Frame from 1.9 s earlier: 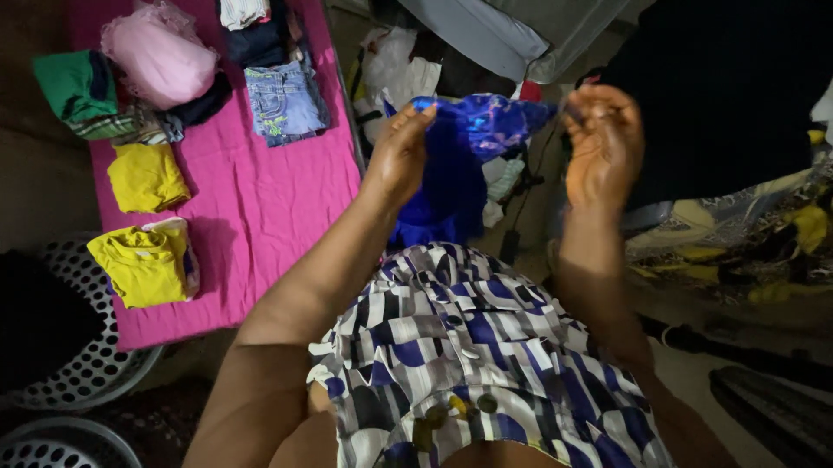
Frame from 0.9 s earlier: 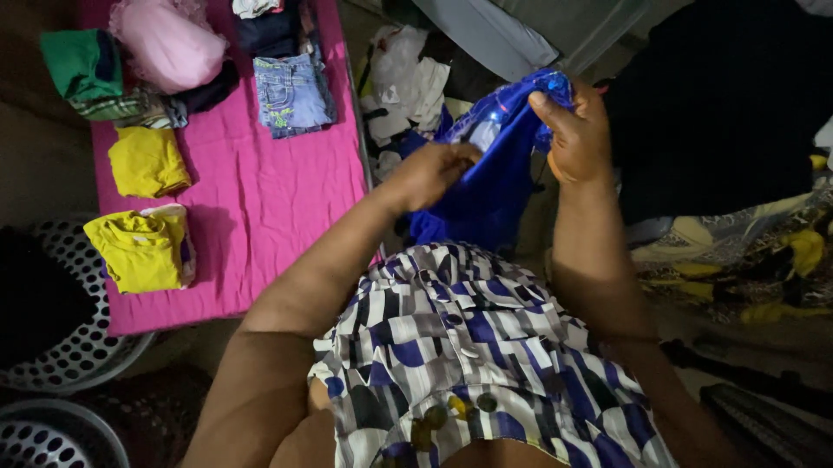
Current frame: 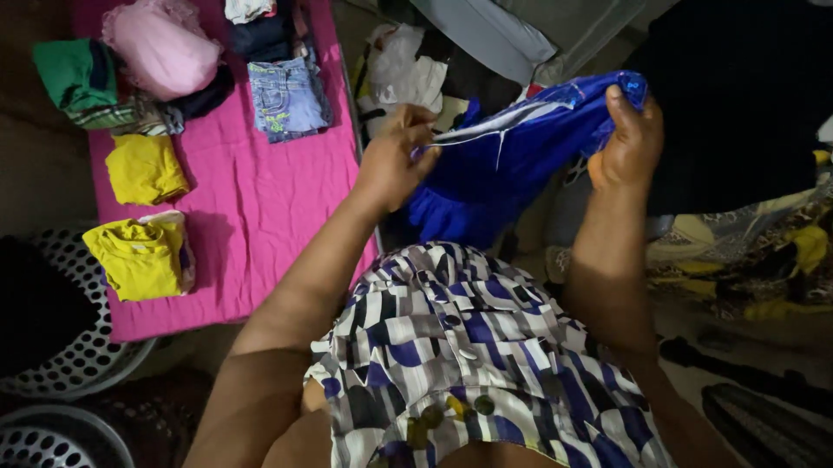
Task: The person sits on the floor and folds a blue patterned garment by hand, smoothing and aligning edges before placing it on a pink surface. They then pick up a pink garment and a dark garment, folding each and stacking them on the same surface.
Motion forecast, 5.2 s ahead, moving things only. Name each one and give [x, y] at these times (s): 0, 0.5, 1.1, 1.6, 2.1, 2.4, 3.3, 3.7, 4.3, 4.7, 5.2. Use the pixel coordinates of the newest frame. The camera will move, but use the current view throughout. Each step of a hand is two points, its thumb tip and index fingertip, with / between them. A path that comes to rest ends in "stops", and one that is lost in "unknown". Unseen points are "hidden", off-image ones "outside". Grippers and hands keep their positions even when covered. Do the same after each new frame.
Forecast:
blue patterned child's dress: [508, 159] [495, 167] [455, 175] [462, 181] [458, 176] [458, 171] [471, 171] [458, 177] [476, 162] [495, 137] [515, 115]
left hand: [438, 152]/[430, 147] [489, 121]/[477, 124] [473, 99]/[471, 113] [461, 159]/[463, 154] [443, 111]/[469, 114] [451, 121]/[478, 120] [456, 123]/[450, 138] [458, 134]/[468, 132] [410, 147]/[412, 130] [421, 97]/[429, 74] [411, 49]/[403, 30]
right hand: [614, 89]/[614, 85] [578, 88]/[585, 78] [500, 149]/[498, 143] [503, 130]/[500, 129] [518, 131]/[509, 133] [492, 150]/[493, 137] [511, 137]/[548, 79] [501, 136]/[507, 125] [572, 98]/[581, 92] [620, 64]/[635, 61] [697, 34]/[716, 6]

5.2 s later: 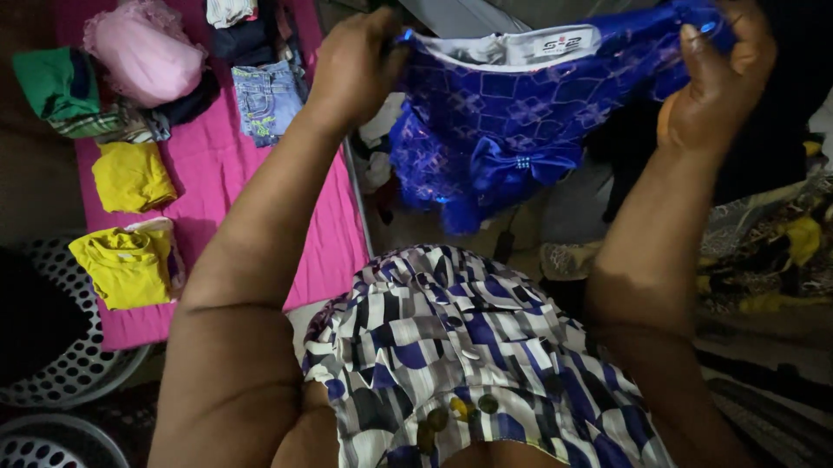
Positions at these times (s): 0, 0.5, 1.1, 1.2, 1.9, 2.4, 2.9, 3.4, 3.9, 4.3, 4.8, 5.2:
blue patterned child's dress: [508, 117] [501, 129] [486, 128] [487, 121] [497, 107] [498, 120] [501, 116] [507, 100] [499, 112] [486, 118] [476, 110] [505, 105]
left hand: [403, 51]/[394, 31] [435, 55]/[420, 25] [418, 45]/[414, 49] [421, 40]/[422, 58] [425, 27]/[427, 47] [429, 27]/[436, 45] [432, 28]/[436, 46] outside [520, 11]/[521, 25] [521, 43]/[517, 7] [470, 16]/[483, 3] [518, 21]/[538, 5]
right hand: [686, 37]/[705, 9] [700, 25]/[720, 7] [620, 33]/[623, 25] [623, 38]/[625, 39] [639, 53]/[643, 51] [642, 51]/[643, 42] [646, 52]/[645, 43] [615, 17]/[613, 1] [539, 33]/[540, 13] [555, 27]/[520, 24] [566, 74]/[565, 29] [515, 109]/[535, 63]

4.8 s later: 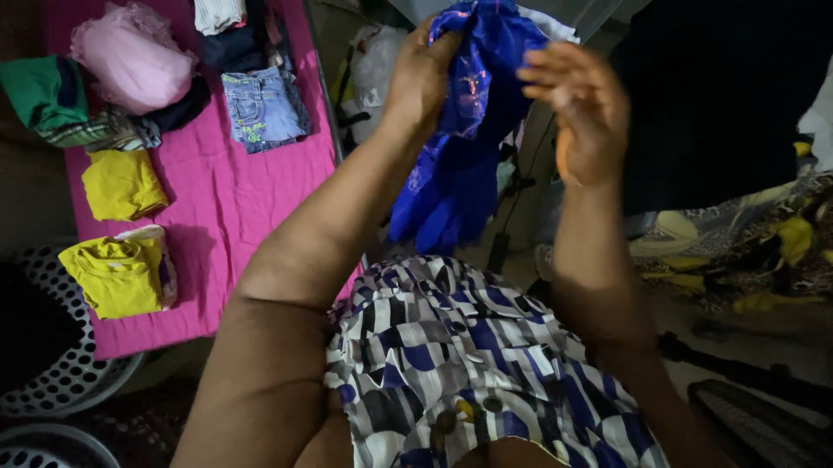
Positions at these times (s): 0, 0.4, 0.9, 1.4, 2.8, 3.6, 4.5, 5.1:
blue patterned child's dress: [469, 124] [497, 120] [499, 129] [498, 126] [469, 171] [467, 166] [462, 139] [474, 132]
left hand: [460, 32]/[473, 19] [508, 39]/[527, 23] [414, 20]/[418, 13] [454, 169]/[434, 96] [447, 123]/[451, 119] [437, 155]/[444, 107] [432, 112]/[433, 84] [422, 100]/[415, 60]
right hand: [556, 92]/[554, 46] [507, 123]/[526, 77] [526, 100]/[539, 66] [534, 93]/[547, 60] [530, 153]/[511, 129] [506, 142]/[515, 118] [499, 158]/[504, 129] [517, 132]/[534, 93]

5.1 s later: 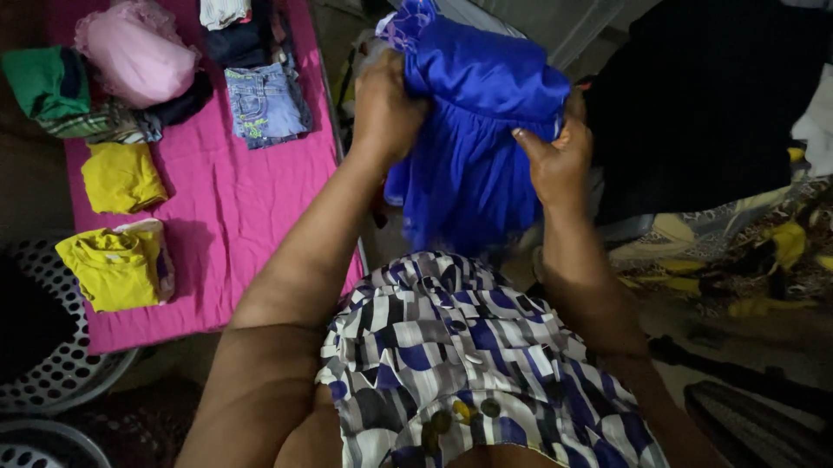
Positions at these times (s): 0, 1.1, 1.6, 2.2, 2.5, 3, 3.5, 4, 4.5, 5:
blue patterned child's dress: [472, 130] [471, 147] [472, 148] [496, 132] [480, 134] [470, 146] [477, 140] [444, 117] [477, 127] [472, 136]
left hand: [421, 98]/[415, 57] [429, 78]/[430, 54] [445, 83]/[445, 68] [459, 118]/[431, 70] [457, 95]/[426, 50] [446, 103]/[460, 78] [469, 123]/[471, 91] [432, 67]/[420, 51] [460, 87]/[467, 67] [448, 81]/[450, 60]
right hand: [515, 130]/[532, 91] [535, 140]/[564, 85] [504, 165]/[520, 118] [524, 120]/[538, 95] [493, 139]/[507, 108] [504, 144]/[509, 99] [506, 119]/[502, 86] [484, 134]/[538, 73] [480, 157]/[492, 107] [476, 142]/[496, 96]

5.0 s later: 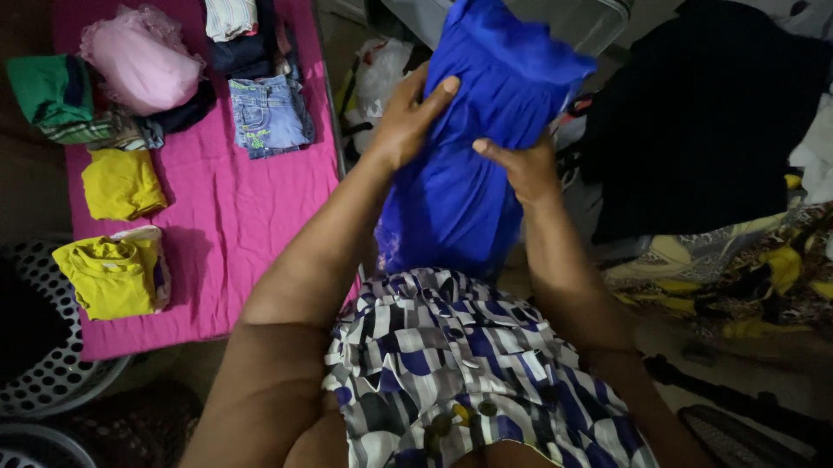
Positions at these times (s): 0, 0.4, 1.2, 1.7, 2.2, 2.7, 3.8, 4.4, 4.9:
blue patterned child's dress: [475, 140] [518, 105] [527, 123] [506, 128] [511, 110] [444, 99] [417, 144] [396, 152] [401, 156]
left hand: [453, 86]/[455, 66] [501, 196]/[466, 104] [499, 196]/[469, 119] [486, 209]/[459, 142] [464, 196]/[442, 160] [333, 147]/[409, 151] [343, 182]/[303, 138] [375, 205]/[356, 142] [372, 185]/[331, 126]
right hand: [479, 146]/[499, 102] [529, 91]/[561, 62] [550, 133]/[545, 99] [495, 173]/[502, 142] [535, 110]/[552, 73] [440, 165]/[443, 124] [429, 163]/[455, 117] [407, 181]/[416, 137] [421, 159]/[421, 132]

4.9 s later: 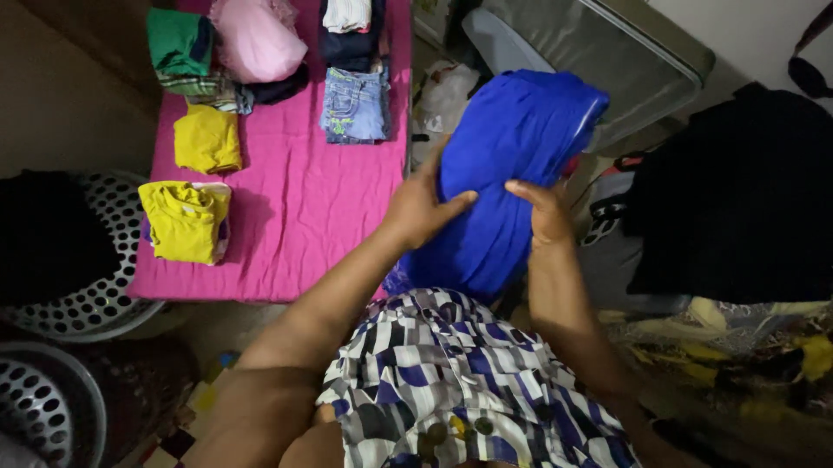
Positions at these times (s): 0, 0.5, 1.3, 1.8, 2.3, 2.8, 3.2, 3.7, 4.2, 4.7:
blue patterned child's dress: [501, 179] [532, 118] [460, 186] [440, 192] [430, 184] [431, 207] [432, 213] [452, 220] [457, 223] [466, 222]
left hand: [474, 201]/[447, 138] [408, 177]/[466, 202] [403, 183]/[441, 189] [396, 198]/[418, 193] [405, 197]/[419, 192] [410, 197]/[434, 194] [427, 190]/[447, 205] [434, 209]/[437, 194] [465, 224]/[453, 133] [457, 218]/[457, 155]
right hand: [516, 185]/[519, 160] [524, 172]/[564, 126] [498, 214]/[476, 193] [477, 209]/[458, 208] [483, 201]/[506, 153] [464, 234]/[453, 186] [431, 267]/[441, 186] [488, 224]/[494, 169] [527, 214]/[514, 178] [541, 155]/[499, 149]

